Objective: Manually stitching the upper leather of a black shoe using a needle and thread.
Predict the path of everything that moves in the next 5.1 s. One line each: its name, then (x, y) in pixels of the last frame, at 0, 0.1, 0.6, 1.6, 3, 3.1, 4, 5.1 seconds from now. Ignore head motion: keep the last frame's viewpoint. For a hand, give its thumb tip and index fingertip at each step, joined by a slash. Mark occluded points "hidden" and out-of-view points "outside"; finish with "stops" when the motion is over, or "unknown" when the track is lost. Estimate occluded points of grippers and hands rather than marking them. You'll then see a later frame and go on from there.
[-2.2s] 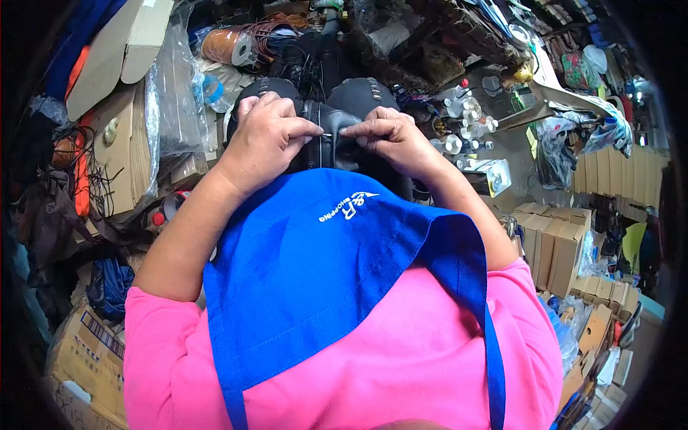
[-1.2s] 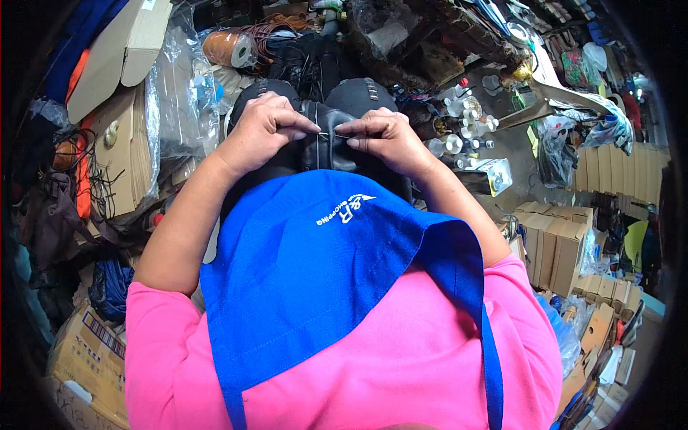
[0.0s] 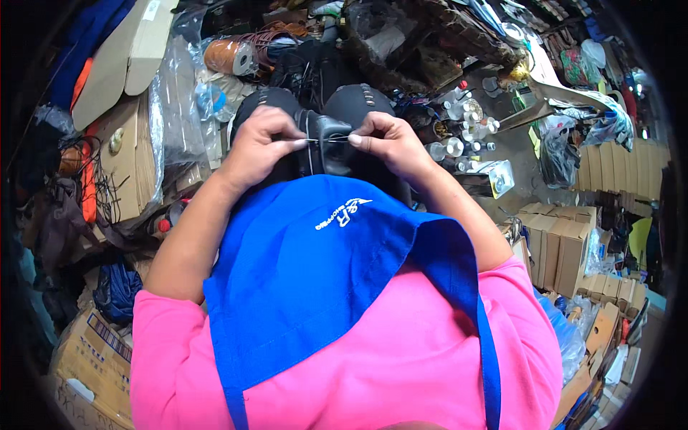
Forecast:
metal sewing needle: (310, 140) (307, 138) (189, 146) hidden hidden hidden hidden (320, 102)
metal sewing needle: (341, 138) (346, 137) (410, 131) hidden hidden hidden (350, 140) (336, 140)
dark sewing thread: (330, 140) (332, 139) (360, 136) (361, 133) (361, 133) hidden hidden (318, 139)
left hand: (300, 143)/(295, 140) (295, 144)/(291, 141) (189, 141)/(189, 137) (70, 132)/(67, 118) (282, 123)/(303, 88) (308, 129)/(334, 105) (321, 137)/(334, 117) (289, 124)/(313, 104)
right hand: (349, 141)/(354, 141) (353, 143)/(360, 143) (417, 130)/(415, 127) (534, 168)/(537, 151) (373, 121)/(361, 102) (357, 129)/(342, 111) (366, 147)/(365, 139) (358, 150)/(350, 140)

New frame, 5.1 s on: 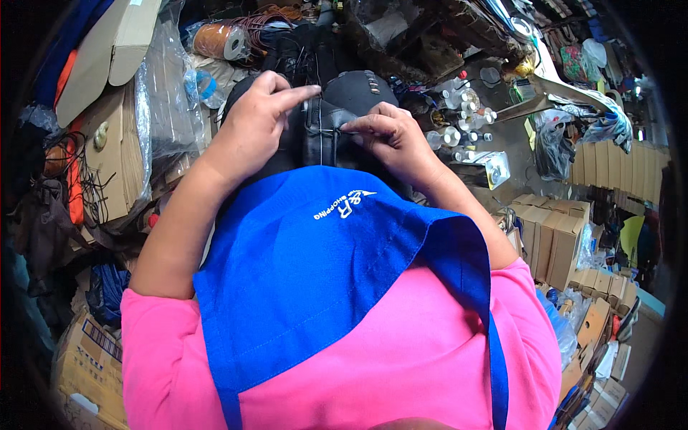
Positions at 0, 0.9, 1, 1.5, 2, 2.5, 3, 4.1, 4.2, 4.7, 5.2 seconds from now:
metal sewing needle: (321, 90) (325, 130) (326, 129) (336, 124) (346, 126) (336, 126) (383, 122) hidden hidden hidden hidden
metal sewing needle: (337, 130) (335, 127) (335, 127) (319, 121) (319, 126) (316, 128) (258, 129) hidden hidden hidden hidden
dark sewing thread: (317, 129) hidden hidden hidden (350, 129) (327, 127) (320, 124) (351, 126) (351, 126) (325, 124) (353, 127)
left hand: (286, 112)/(313, 91) (302, 132)/(317, 124) (303, 132)/(319, 123) (313, 130)/(314, 119) (304, 133)/(304, 127) (309, 134)/(311, 121) (233, 140)/(228, 137) unknown
right hand: (359, 141)/(351, 131) (359, 134)/(345, 124) (357, 137)/(343, 125) (337, 131)/(338, 118) (375, 123)/(376, 103) (338, 133)/(343, 127) (400, 127)/(404, 129) (524, 158)/(524, 142) (450, 146)/(450, 116) (417, 124)/(439, 139) (410, 131)/(400, 116)

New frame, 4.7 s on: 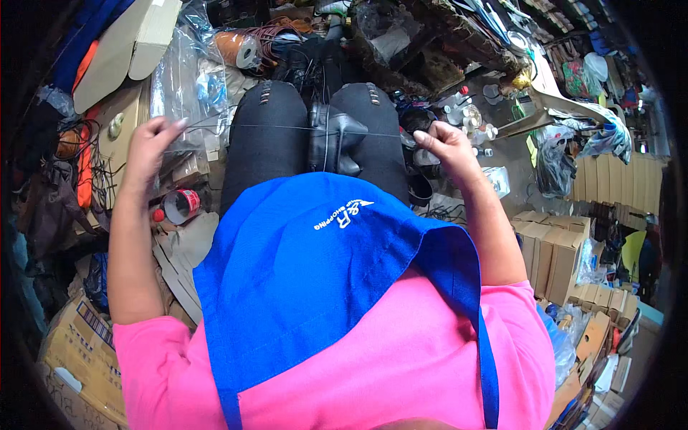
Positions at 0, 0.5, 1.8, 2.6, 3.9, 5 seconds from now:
metal sewing needle: hidden hidden (344, 126) (339, 131) (338, 128) (316, 127)
metal sewing needle: hidden hidden hidden hidden (325, 130) (342, 128)
dark sewing thread: (328, 130) (354, 134) hidden (308, 131) hidden (329, 130)
left hand: (182, 122)/(161, 143) (244, 103)/(253, 69) (316, 124)/(327, 107) (270, 118)/(272, 109) (295, 133)/(314, 127) (302, 132)/(304, 125)
right hand: (415, 134)/(436, 148) (408, 139)/(398, 125) (357, 135)/(356, 126) (359, 151)/(347, 135) (363, 139)/(347, 128) (353, 133)/(356, 126)

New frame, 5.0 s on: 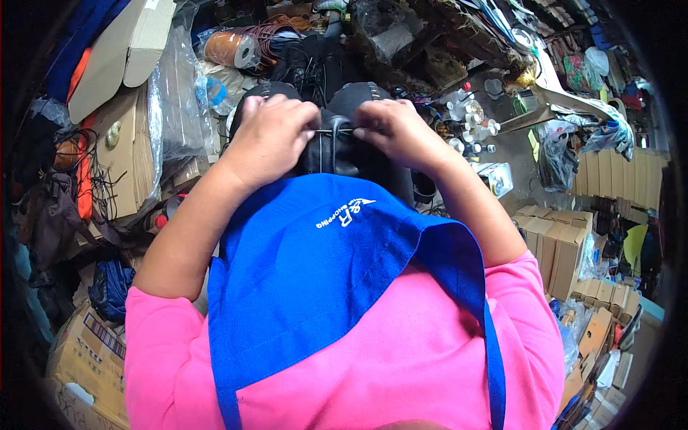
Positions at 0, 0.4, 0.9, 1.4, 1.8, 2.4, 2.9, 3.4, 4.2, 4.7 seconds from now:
metal sewing needle: (319, 131) (220, 129) hidden hidden hidden hidden hidden hidden hidden (319, 94)
metal sewing needle: (346, 130) (398, 129) hidden hidden hidden hidden (355, 125) (351, 125) (339, 131) (339, 132)
dark sewing thread: (332, 131) (329, 130) (313, 130) (331, 128) (327, 129) (335, 128) hidden hidden hidden (319, 132)
left hand: (305, 136)/(307, 128) (211, 130)/(216, 125) (227, 162)/(227, 154) (75, 95)/(72, 76) (252, 127)/(236, 136) (169, 102)/(168, 86) (319, 122)/(329, 106) (321, 123)/(330, 108) (324, 129)/(331, 115) (290, 119)/(316, 98)
right hand: (358, 135)/(360, 128) (408, 131)/(407, 127) (382, 147)/(375, 140) (529, 163)/(532, 146) (407, 137)/(420, 147) (461, 126)/(452, 122) (370, 133)/(367, 126) (370, 130)/(364, 123) (350, 136)/(349, 128) (363, 152)/(347, 135)

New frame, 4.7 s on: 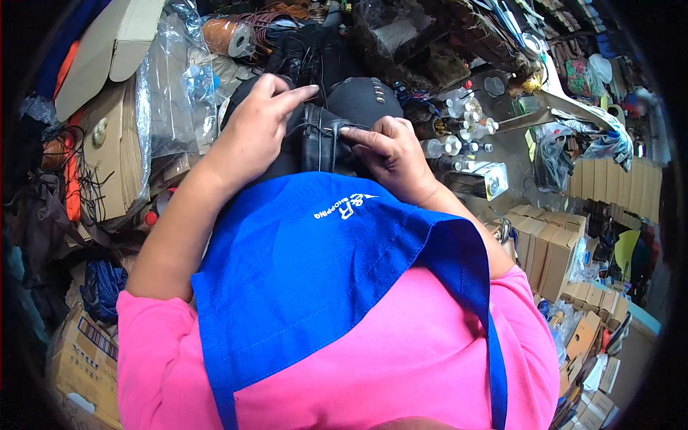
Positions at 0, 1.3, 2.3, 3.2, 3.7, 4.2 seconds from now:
metal sewing needle: (318, 90) (327, 130) (338, 124) (418, 120) hidden hidden
metal sewing needle: (338, 131) (342, 126) (326, 122) (198, 121) hidden hidden
dark sewing thread: (315, 128) hidden hidden (327, 120) (319, 126) (331, 123)
left hand: (285, 117)/(315, 95) (297, 136)/(316, 127) (321, 128)/(322, 118) (183, 131)/(184, 129) (229, 157)/(222, 146) unknown
right hand: (361, 152)/(346, 135) (364, 138)/(350, 125) (342, 129)/(350, 122) (428, 130)/(429, 124) (386, 139)/(384, 126) (538, 166)/(542, 154)

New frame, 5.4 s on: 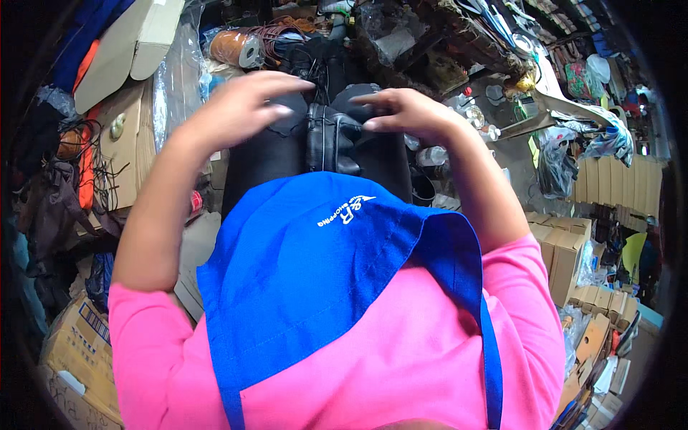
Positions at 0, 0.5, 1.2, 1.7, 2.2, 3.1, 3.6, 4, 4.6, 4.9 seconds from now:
black leather shoe: (332, 139) (345, 148) (348, 148) (346, 148) (341, 147) (340, 147) (331, 142) (327, 126) (321, 126) (310, 131)
metal sewing needle: hidden hidden (364, 150) (362, 134) (356, 133) (356, 138) (404, 120) (391, 113) (331, 112) hidden
dark sewing thread: (328, 121) hidden hidden hidden hidden hidden (363, 134) (303, 126) (301, 116) (290, 124)
left hand: (285, 112)/(306, 84) (333, 138)/(343, 116) (335, 136)/(347, 120) (338, 135)/(351, 117) (335, 136)/(348, 117) (329, 140)/(346, 126) (315, 102)/(325, 92) (360, 182)/(353, 180) (334, 168)/(341, 163) (316, 171)/(318, 171)
right hand: (370, 128)/(358, 104) (361, 143)/(363, 124) (387, 154)/(377, 142) (376, 140)/(374, 131) (368, 139)/(365, 130) (368, 148)/(366, 137) (416, 128)/(417, 125) (396, 127)/(395, 119) (332, 143)/(333, 118) (315, 140)/(321, 112)

